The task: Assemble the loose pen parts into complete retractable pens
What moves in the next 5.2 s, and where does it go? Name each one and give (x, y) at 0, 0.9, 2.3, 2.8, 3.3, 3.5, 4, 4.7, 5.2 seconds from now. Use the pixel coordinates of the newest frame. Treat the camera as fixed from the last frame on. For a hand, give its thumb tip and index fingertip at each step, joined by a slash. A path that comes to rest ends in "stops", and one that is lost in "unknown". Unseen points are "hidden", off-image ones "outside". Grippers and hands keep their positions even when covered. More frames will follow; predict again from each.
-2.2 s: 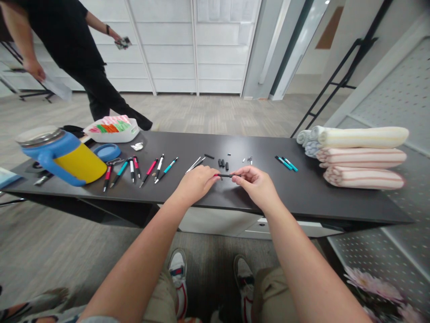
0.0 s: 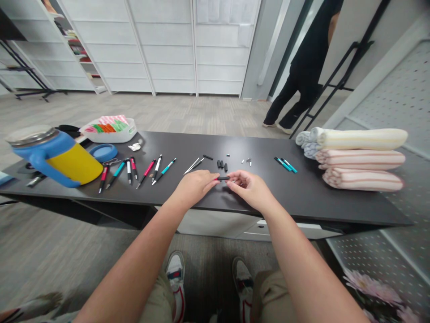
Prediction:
pink pen barrel: (216, 179) (219, 182) hidden hidden outside (316, 268) (204, 175) (202, 173) (206, 177)
black rubber pen grip: (224, 179) (229, 182) hidden hidden hidden (357, 268) (214, 170) (212, 167) (219, 175)
silver pen tip cone: (251, 162) (251, 162) (251, 162) (251, 162) (251, 162) (251, 162) (251, 164) (251, 167) (227, 174)
left hand: (218, 184)/(219, 177) (217, 184)/(221, 182) outside unknown
right hand: (228, 184)/(227, 179) (229, 185)/(229, 183) (179, 241)/(177, 256) outside (150, 320)/(157, 316) (207, 222)/(212, 229) (258, 169)/(250, 156) (258, 166)/(256, 167) (227, 178)/(228, 176)

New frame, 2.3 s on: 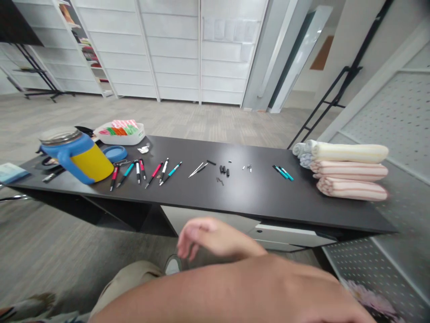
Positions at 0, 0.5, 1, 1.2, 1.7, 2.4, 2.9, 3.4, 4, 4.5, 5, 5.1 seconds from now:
pink pen barrel: hidden hidden outside (304, 253) (208, 178) (206, 176) (210, 180) (211, 182) stops
black rubber pen grip: hidden hidden hidden (334, 250) (218, 173) (216, 171) (222, 178) (222, 182) stops
silver pen tip cone: (251, 170) (251, 170) (251, 170) (251, 170) (251, 171) (251, 173) (229, 178) (228, 182) (227, 183) hidden hidden hidden
right hand: (188, 233)/(185, 248) (122, 318)/(129, 314) (161, 302)/(167, 300) (213, 218)/(216, 225) (257, 175)/(250, 163) (258, 172)/(256, 173) (230, 182)/(230, 180) (229, 183)/(228, 181) (228, 182)/(228, 190) (228, 182)/(233, 195) (228, 183)/(227, 195) (227, 182)/(229, 197)

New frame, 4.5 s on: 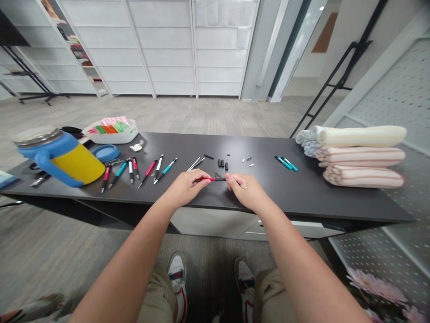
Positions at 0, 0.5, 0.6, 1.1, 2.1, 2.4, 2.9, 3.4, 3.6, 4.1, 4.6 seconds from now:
right hand: (226, 177)/(233, 191) (226, 178)/(226, 191) (225, 177)/(228, 193) (225, 176)/(231, 192) (222, 182)/(221, 188) (221, 182)/(219, 183) stops

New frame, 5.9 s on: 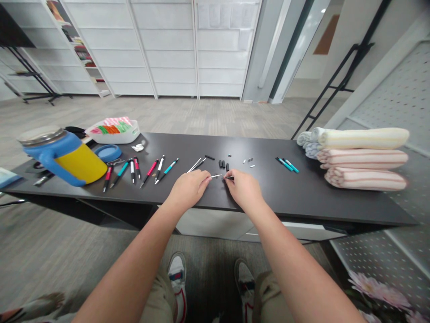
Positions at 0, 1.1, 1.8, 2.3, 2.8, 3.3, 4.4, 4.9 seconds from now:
black rubber pen grip: (229, 178) (232, 177) (230, 172) (227, 176) (223, 181) (221, 183) stops
left hand: (210, 179)/(209, 181) (209, 179)/(209, 181) (209, 179)/(209, 181) (208, 179)/(210, 181) (211, 183)/(212, 185) (215, 189)/(214, 188) (212, 185)/(214, 185) (212, 186)/(214, 187)
right hand: (227, 178)/(226, 178) (228, 178)/(224, 178) (223, 177)/(226, 171) (225, 179)/(225, 176) (220, 184)/(219, 181) (217, 185)/(215, 184) (221, 184)/(220, 181) (221, 183)/(223, 187)

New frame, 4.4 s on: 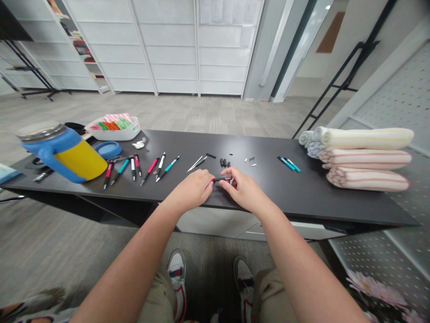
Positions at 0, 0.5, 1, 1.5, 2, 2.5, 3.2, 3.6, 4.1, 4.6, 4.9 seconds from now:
pink pen barrel: (212, 180) (214, 182) (214, 182) (215, 182) (214, 182) (214, 179) (215, 183) (215, 182) (182, 165) hidden hidden
black rubber pen grip: (220, 179) (219, 181) (220, 182) (221, 182) (220, 182) (221, 179) (222, 182) (222, 181) (188, 156) hidden hidden
left hand: (213, 184)/(215, 184) (213, 185)/(215, 186) (214, 185)/(216, 186) (215, 185)/(217, 185) (215, 185)/(215, 184) (213, 182)/(216, 178) (216, 188)/(216, 182) (215, 187)/(218, 180) (187, 164)/(186, 160) (182, 166)/(182, 165) (183, 166)/(183, 167)
right hand: (222, 182)/(222, 180) (222, 181)/(224, 186) (222, 183)/(222, 183) (224, 181)/(225, 188) (225, 181)/(232, 193) (228, 176)/(235, 188) (226, 178)/(234, 190) (227, 176)/(234, 190) (228, 174)/(229, 184) (257, 166)/(255, 167) (288, 168)/(289, 165)

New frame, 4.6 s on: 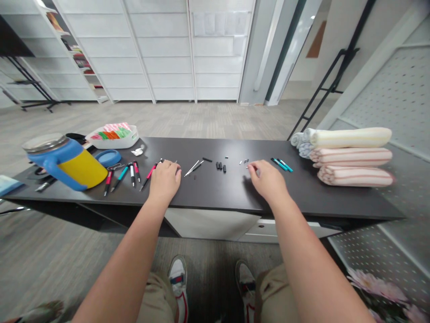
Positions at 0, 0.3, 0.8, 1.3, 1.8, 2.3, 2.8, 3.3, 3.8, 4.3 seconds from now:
teal pen barrel: (280, 165) (280, 165) (259, 160) (192, 170) (188, 171) (187, 170) (211, 176) (208, 173) (207, 174) (191, 168)
white ink refill: (196, 167) (196, 167) (196, 167) (196, 167) (196, 167) (196, 167) (230, 166) (258, 166) (262, 167) (262, 168)
left hand: (179, 171)/(179, 170) (180, 170)/(181, 172) (187, 171)/(188, 169) (189, 174)/(191, 173) (186, 174)/(185, 175) (186, 175)/(183, 177) (205, 179)/(205, 178) (209, 178)/(210, 181) (208, 177)/(212, 178) (195, 167)/(202, 170)
right hand: (251, 168)/(249, 169) (281, 168)/(282, 166) (260, 166)/(262, 164) (208, 186)/(209, 181) (212, 183)/(212, 186) (211, 184)/(211, 188) (214, 183)/(210, 171) (253, 168)/(251, 169) (255, 172)/(255, 173) (251, 173)/(257, 174)

